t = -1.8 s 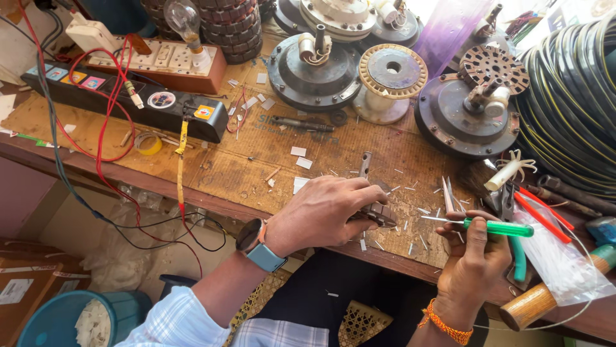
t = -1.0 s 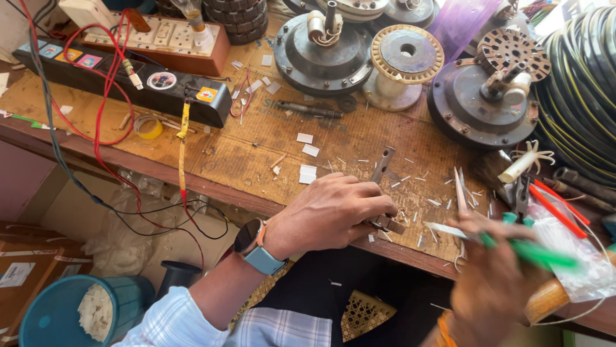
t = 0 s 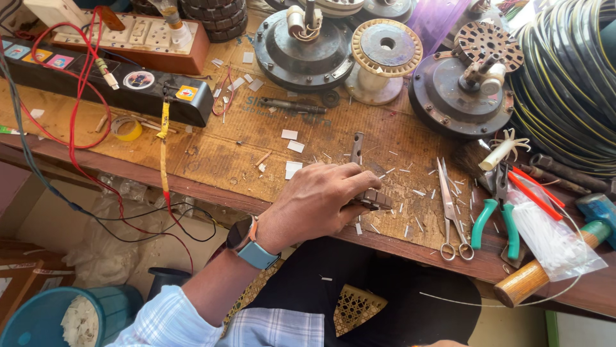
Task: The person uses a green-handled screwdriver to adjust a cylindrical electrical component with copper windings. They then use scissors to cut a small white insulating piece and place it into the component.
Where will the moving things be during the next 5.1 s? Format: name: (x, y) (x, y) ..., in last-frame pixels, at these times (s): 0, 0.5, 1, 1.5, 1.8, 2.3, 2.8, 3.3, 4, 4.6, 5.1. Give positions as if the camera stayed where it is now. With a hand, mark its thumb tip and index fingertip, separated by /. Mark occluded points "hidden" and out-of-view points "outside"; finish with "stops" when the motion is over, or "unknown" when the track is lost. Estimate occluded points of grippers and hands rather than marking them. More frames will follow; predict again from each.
green-handled screwdriver: (546, 255) (585, 274) (464, 214) (482, 219) (486, 224) (510, 210) (512, 226) (515, 246) (449, 234) (441, 222) (421, 253)
round stator with copper windings and shaft: (368, 198) (365, 203) (390, 201) (400, 197) (396, 197) (394, 201) (382, 199) (366, 191) (359, 203) stops
left hand: (366, 214)/(376, 184) (356, 218)/(372, 190) (380, 205)/(392, 186) (390, 203)/(404, 182) (389, 202)/(399, 180) (385, 202)/(403, 180) (373, 203)/(391, 179) (366, 197)/(374, 173) (364, 215)/(371, 187) (363, 219)/(369, 185) (360, 221)/(361, 190)
right hand: (521, 337)/(554, 325) (507, 236)/(537, 205) (439, 201)/(434, 191) (455, 201)/(458, 193) (460, 204)/(465, 195) (472, 186)/(470, 177) (605, 156)/(597, 132) (489, 257)/(490, 254) (433, 227)/(431, 216) (429, 215)/(440, 209) (408, 250)/(438, 237)

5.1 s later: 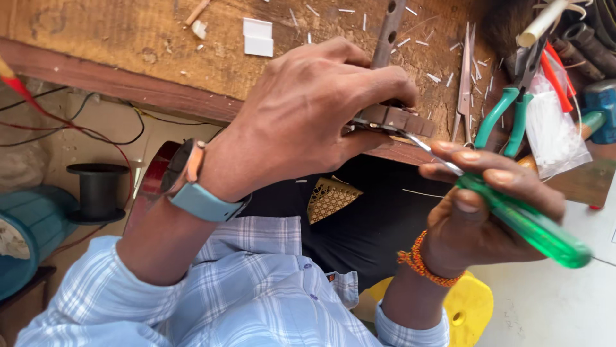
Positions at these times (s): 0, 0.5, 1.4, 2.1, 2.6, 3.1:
green-handled screwdriver: (496, 202) (493, 187) (517, 169) (563, 112) (503, 21) (503, 21)
round stator with copper windings and shaft: (388, 119) (398, 116) (394, 97) (396, 101) (387, 149) (368, 52)
left hand: (391, 142)/(406, 97) (394, 137)/(407, 102) (360, 97)/(390, 79) (386, 112)/(425, 72) (369, 125)/(448, 68) outside
right hand: (470, 193)/(506, 170) (465, 179)/(488, 161) (496, 163)/(497, 146) (558, 101)/(554, 92) (414, 91)/(410, 68) (392, 38)/(393, 8)

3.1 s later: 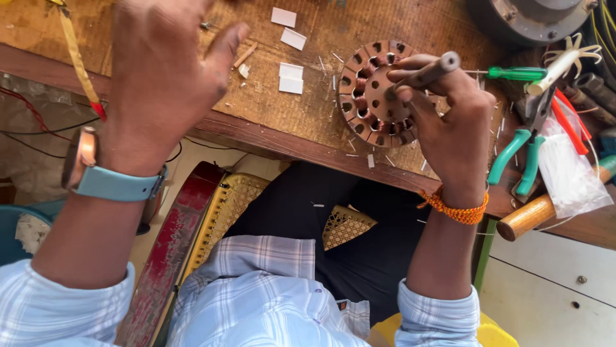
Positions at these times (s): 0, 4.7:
round stator with copper windings and shaft: (383, 93) (396, 95)
left hand: (244, 35)/(230, 4) (367, 59)/(383, 34)
right hand: (404, 83)/(406, 59) (464, 195)/(488, 183)

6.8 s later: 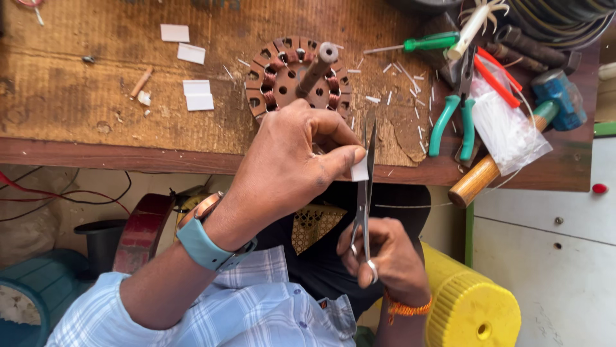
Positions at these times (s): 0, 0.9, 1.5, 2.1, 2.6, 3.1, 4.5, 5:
metal scissors: (363, 207) (477, 197) (341, 219) (334, 224) (328, 213) (394, 210) (384, 121) (384, 121)
small white insulating piece: (360, 168) (370, 194) (349, 163) (338, 176) (331, 167) (331, 138) (358, 185) (362, 185)
left hand: (357, 152)/(353, 149) (363, 207)/(384, 179) (346, 153)/(344, 156) (338, 164)/(335, 167) (332, 155)/(329, 158) (324, 138)/(336, 123) (364, 190)/(360, 175) (360, 194)/(356, 184)
right hand: (364, 280)/(344, 250) (381, 195)/(402, 187) (329, 287)/(308, 225) (325, 294)/(304, 231) (315, 284)/(296, 241) (347, 263)/(341, 215) (366, 178)/(368, 175) (371, 190)/(381, 167)

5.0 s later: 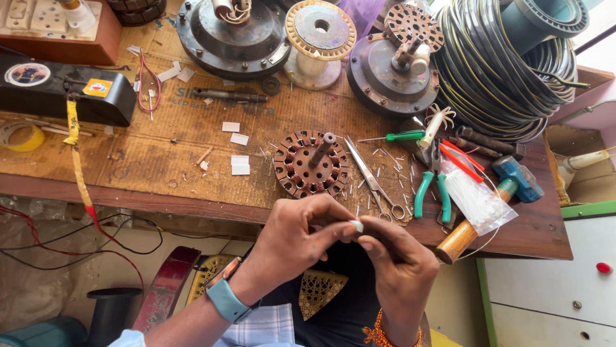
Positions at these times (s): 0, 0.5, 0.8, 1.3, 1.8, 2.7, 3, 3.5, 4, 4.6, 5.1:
small white insulating piece: (356, 227) (357, 224) (353, 226) (355, 225) (356, 218) (365, 233) (375, 233) (375, 226) (371, 226) (356, 215) (346, 289)
left hand: (353, 230)/(351, 225) (355, 230)/(350, 220) (350, 233)/(344, 219) (351, 233)/(342, 221) (353, 224)/(344, 215) (359, 241)/(374, 228) (367, 235)/(373, 220) (370, 232)/(377, 217) (360, 229)/(360, 221) (348, 217)/(346, 214) (337, 289)/(336, 282)
right hand: (363, 233)/(371, 215) (360, 228)/(365, 216) (358, 227)/(364, 215) (363, 228)/(360, 217) (366, 222)/(361, 210) (379, 227)/(374, 215) (387, 232)/(377, 218) (384, 227)/(382, 220) (375, 224)/(373, 219) (445, 159)/(458, 150) unknown

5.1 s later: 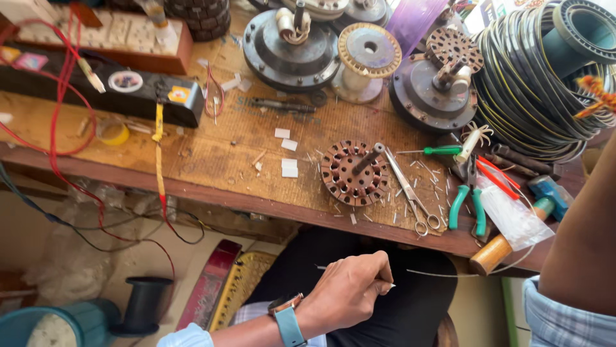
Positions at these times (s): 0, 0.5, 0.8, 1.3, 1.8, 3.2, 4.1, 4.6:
metal scissors: (409, 194) (409, 194) (409, 194) (407, 192) (420, 227) (380, 249) (436, 237) (417, 192)
small white insulating piece: (392, 286) (402, 318) (397, 266) (421, 269) (386, 194) (389, 214) (382, 199) (395, 271)
left hand: (383, 286)/(383, 279) (396, 318)/(397, 313) (392, 265)/(396, 260) (412, 268)/(416, 260) (381, 192)/(384, 186) (384, 213)/(381, 218) (376, 195)/(382, 196) (388, 267)/(379, 251)

